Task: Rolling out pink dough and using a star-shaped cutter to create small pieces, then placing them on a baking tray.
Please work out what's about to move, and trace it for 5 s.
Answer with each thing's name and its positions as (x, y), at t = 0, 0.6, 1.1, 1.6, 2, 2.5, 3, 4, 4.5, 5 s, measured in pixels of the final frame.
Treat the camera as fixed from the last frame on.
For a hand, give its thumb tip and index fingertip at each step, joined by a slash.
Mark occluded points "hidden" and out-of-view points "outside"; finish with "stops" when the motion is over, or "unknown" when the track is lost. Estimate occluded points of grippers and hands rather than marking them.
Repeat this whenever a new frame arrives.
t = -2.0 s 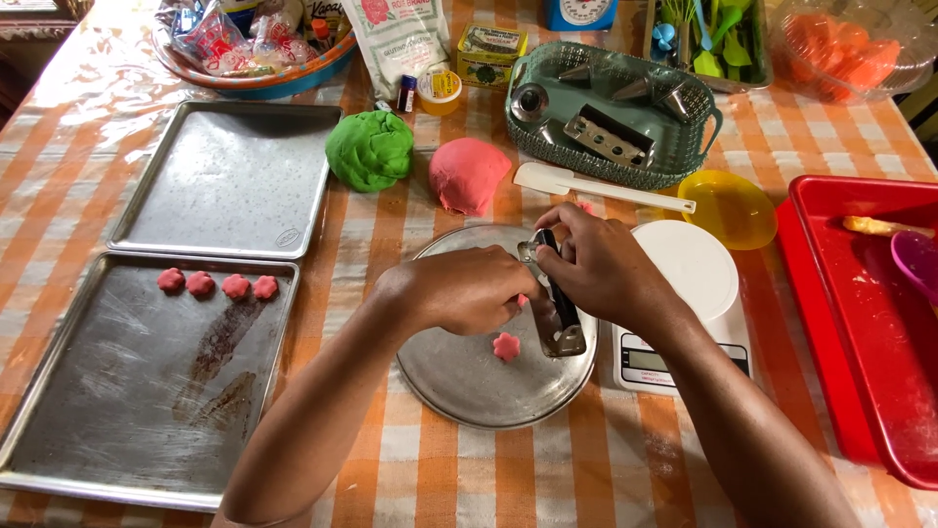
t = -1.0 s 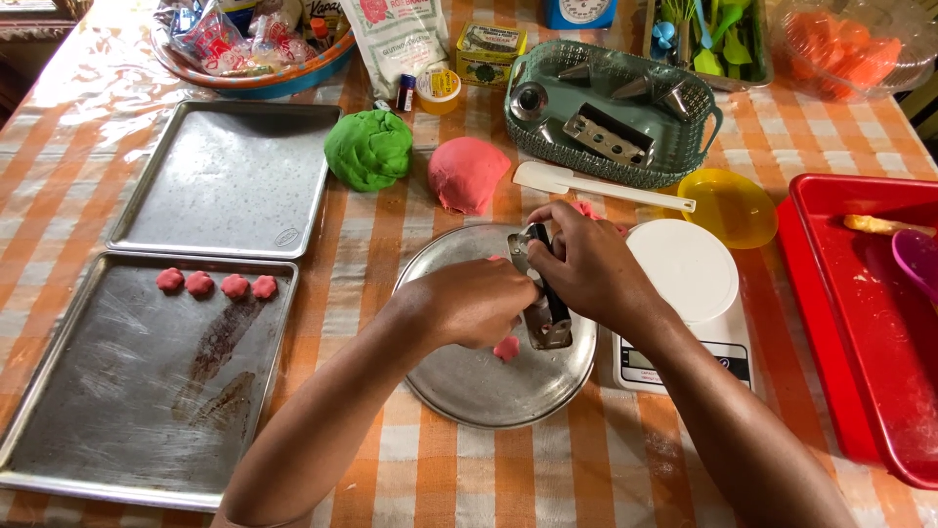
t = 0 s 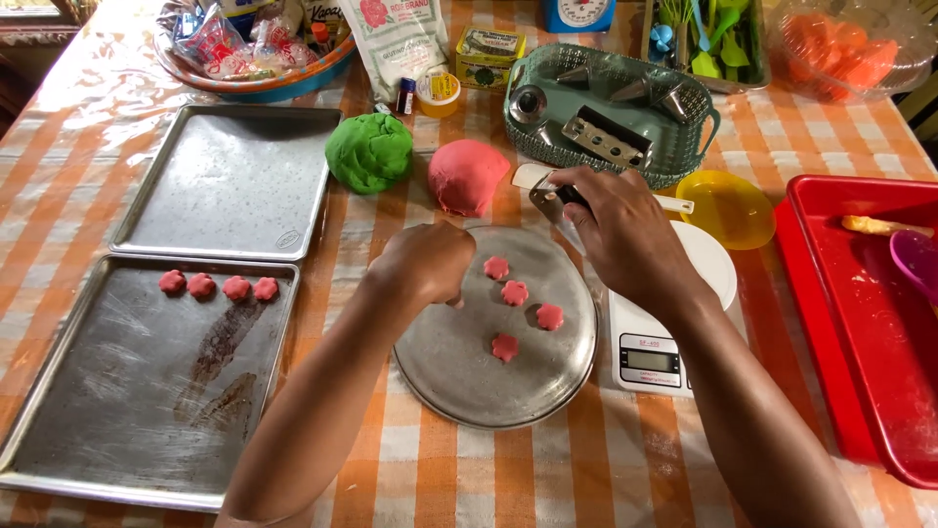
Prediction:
metal multi-hole dough cutter with black handle: (564, 210) (608, 123) (630, 107) (651, 130) stops
small pink dough flower: (514, 293) (514, 293) (514, 293) (514, 293) (509, 295) (512, 292) (518, 228) (186, 270) (137, 282) (138, 285)
left hand: (454, 297)/(453, 275) (441, 312)/(448, 288) (434, 288)/(450, 280) (462, 311)/(452, 280) (459, 277)/(457, 273) (467, 292)/(465, 258) (517, 236)/(520, 227) (174, 276)/(179, 262) (140, 272)/(138, 272) (130, 274)/(120, 272)
right hand: (574, 216)/(550, 180) (626, 112)/(626, 74) (638, 115)/(627, 89) (553, 182)/(547, 180) (503, 291)/(527, 298) (508, 316)/(514, 297) (515, 239)/(524, 226) (445, 315)/(439, 313) (427, 332)/(431, 338) (439, 317)/(441, 319)

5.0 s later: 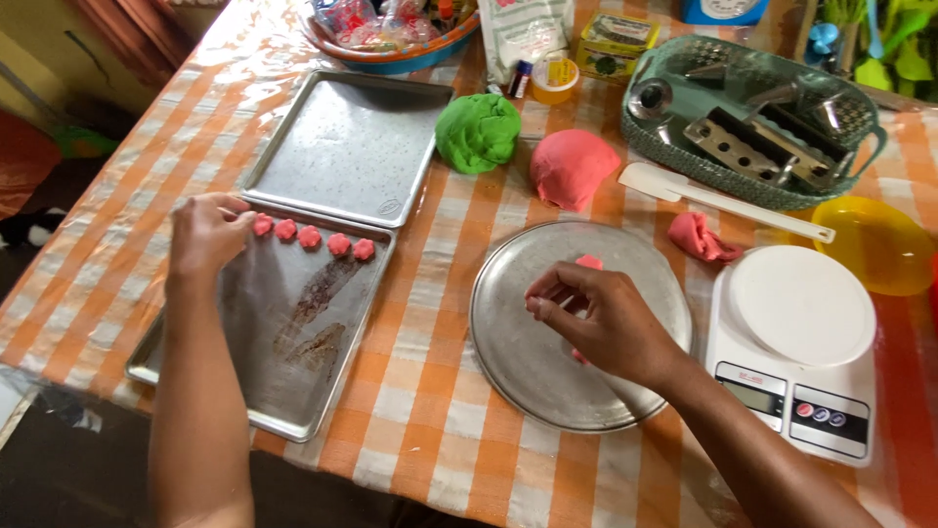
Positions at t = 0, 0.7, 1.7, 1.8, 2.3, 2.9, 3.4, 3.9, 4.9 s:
small pink dough flower: (646, 327) (646, 327) (630, 288) (628, 274) (537, 240) (229, 209) (237, 244) (249, 255) (255, 255)
left hand: (257, 217)/(248, 213) (566, 291)/(571, 300) (625, 320)/(627, 304) (626, 293)/(629, 279) (536, 250)/(538, 232) (234, 205)/(228, 206) (238, 243)/(238, 245) (252, 255)/(249, 252) (553, 368)/(595, 295)
right hand: (530, 306)/(531, 309) (660, 336)/(668, 323) (629, 304)/(632, 287) (629, 286)/(632, 276) (607, 286)/(617, 273) (551, 318)/(564, 313) (555, 321)/(567, 318) (557, 321)/(569, 317) (606, 381)/(588, 345)

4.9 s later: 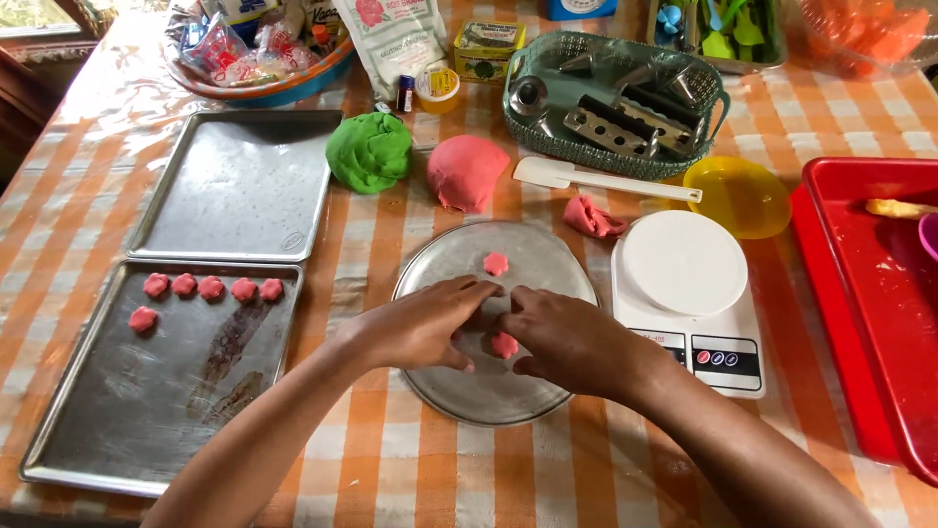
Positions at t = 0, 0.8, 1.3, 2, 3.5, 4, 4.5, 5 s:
small pink dough flower: (503, 345) (486, 285) (302, 290) (169, 317) stops
small pink dough flower: (495, 264) (495, 264) (495, 264) hidden (496, 263) (481, 266) (235, 295) (200, 316)
left hand: (469, 368)/(498, 289) (494, 303)/(495, 280) (295, 291)/(304, 279) (161, 317)/(161, 307) (480, 308)/(471, 252) (477, 272)/(482, 266) (226, 295)/(228, 291) (197, 313)/(193, 315)
right hand: (525, 368)/(503, 338) (499, 291)/(492, 272) (488, 287)/(479, 262) (479, 301)/(471, 286) (493, 281)/(493, 260) (489, 270)/(487, 244) (467, 302)/(458, 283) (470, 297)/(461, 290)

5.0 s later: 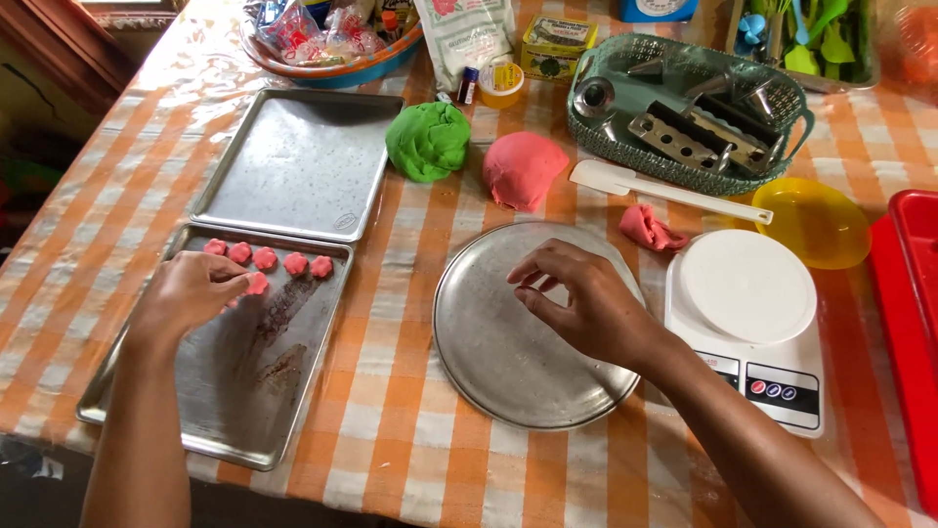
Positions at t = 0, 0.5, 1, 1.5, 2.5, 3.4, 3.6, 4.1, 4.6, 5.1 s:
folded pink dough scrap: (649, 229) (649, 229) (649, 229) (642, 223) (712, 234) (819, 188) (816, 188) (813, 251) (804, 233) (804, 256)
left hand: (251, 280)/(247, 281) (275, 249)/(271, 248) (548, 272)/(547, 260) (561, 234)/(560, 229) (659, 314)/(663, 188) (756, 444)/(765, 383) (761, 448)/(764, 381) (712, 245)/(712, 220) (633, 166)/(634, 158) (628, 162)/(631, 160)
right hand: (521, 296)/(513, 288) (541, 277)/(539, 270) (631, 249)/(640, 248) (641, 245)/(643, 199) (696, 242)/(726, 186) (792, 184)/(854, 131) (789, 184)/(854, 128) (793, 249)/(781, 211) (778, 235)/(783, 192) (796, 255)/(784, 230)

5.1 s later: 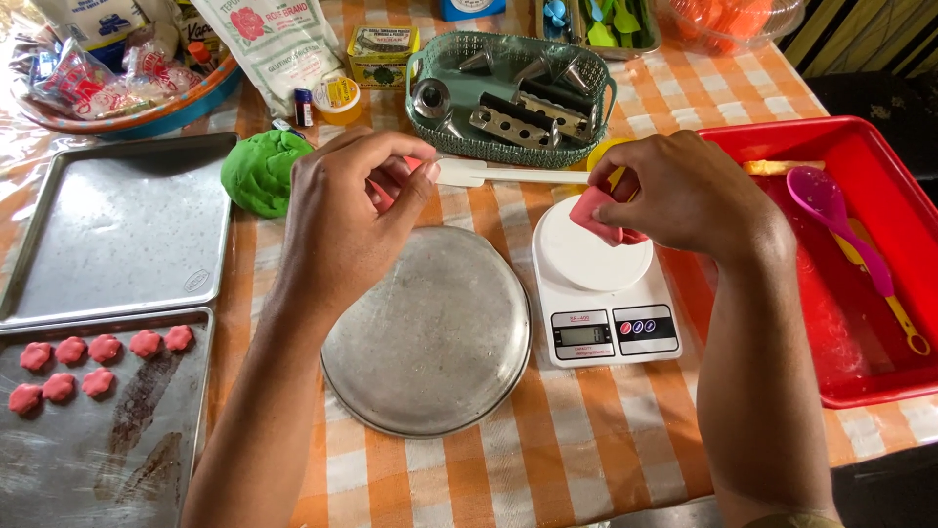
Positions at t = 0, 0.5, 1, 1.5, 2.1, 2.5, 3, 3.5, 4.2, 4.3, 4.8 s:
folded pink dough scrap: (602, 214) (612, 221) (605, 239) (585, 244) stops
white spatula: (516, 175) (516, 175) (516, 175) (516, 175) (514, 177) (517, 178) (435, 174) (416, 202) (429, 212) (429, 212) (454, 194)
left hand: (432, 164)/(436, 161) (425, 161)/(426, 156) (378, 143)/(382, 140) (401, 195)/(340, 212) (398, 198)/(352, 208) (381, 199)/(360, 206) (367, 212)/(363, 218) (372, 221)/(368, 223) (357, 236)/(352, 233) (354, 237)/(348, 233) (368, 220)/(361, 235)
right hand: (612, 210)/(601, 190) (618, 222)/(614, 197) (600, 232)/(604, 210) (560, 200)/(567, 183) (541, 184)/(519, 173) (534, 183)/(528, 186) (453, 184)/(433, 183) (427, 196)/(418, 202) (442, 215)/(443, 229) (437, 213)/(439, 227) (452, 193)/(454, 208)

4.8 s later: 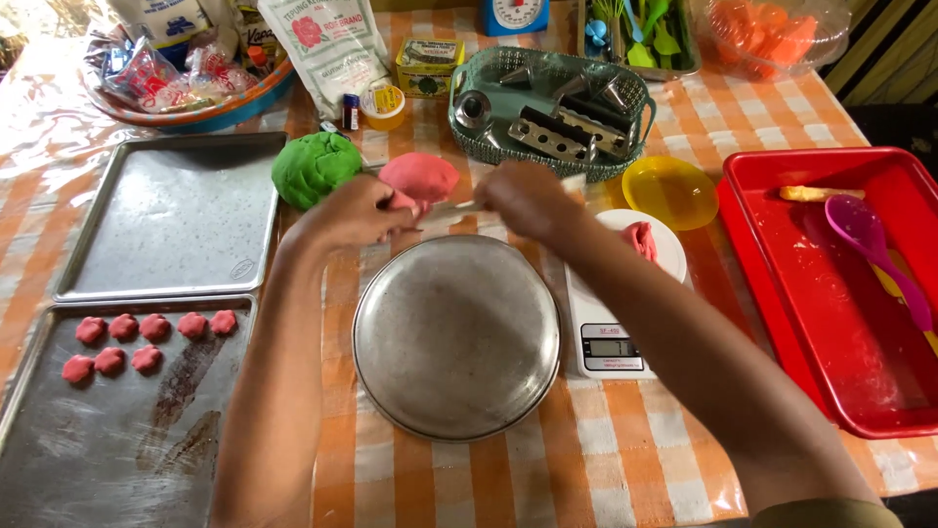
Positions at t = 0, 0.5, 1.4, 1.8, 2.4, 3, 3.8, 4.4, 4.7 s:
white spatula: (491, 202) (527, 192) (456, 181) (468, 176) (504, 193) stops
small cut chunk of pink dough: (402, 204) (433, 188) (401, 174) (403, 167) (459, 180) (616, 267) stops
left hand: (410, 222)/(402, 235) (441, 198)/(448, 189) (409, 189)/(401, 188) (417, 176)/(411, 169) (460, 197)/(461, 173) (442, 186)/(437, 160) (425, 172)/(428, 154) (422, 174)/(429, 163) (418, 177)/(416, 181)
right hand: (489, 202)/(490, 216) (538, 190)/(543, 198) (479, 208)/(451, 182) (465, 194)/(433, 177) (476, 196)/(465, 146) (613, 261)/(617, 259) (626, 178)/(628, 176) (619, 186)/(626, 186) (609, 191)/(618, 189)

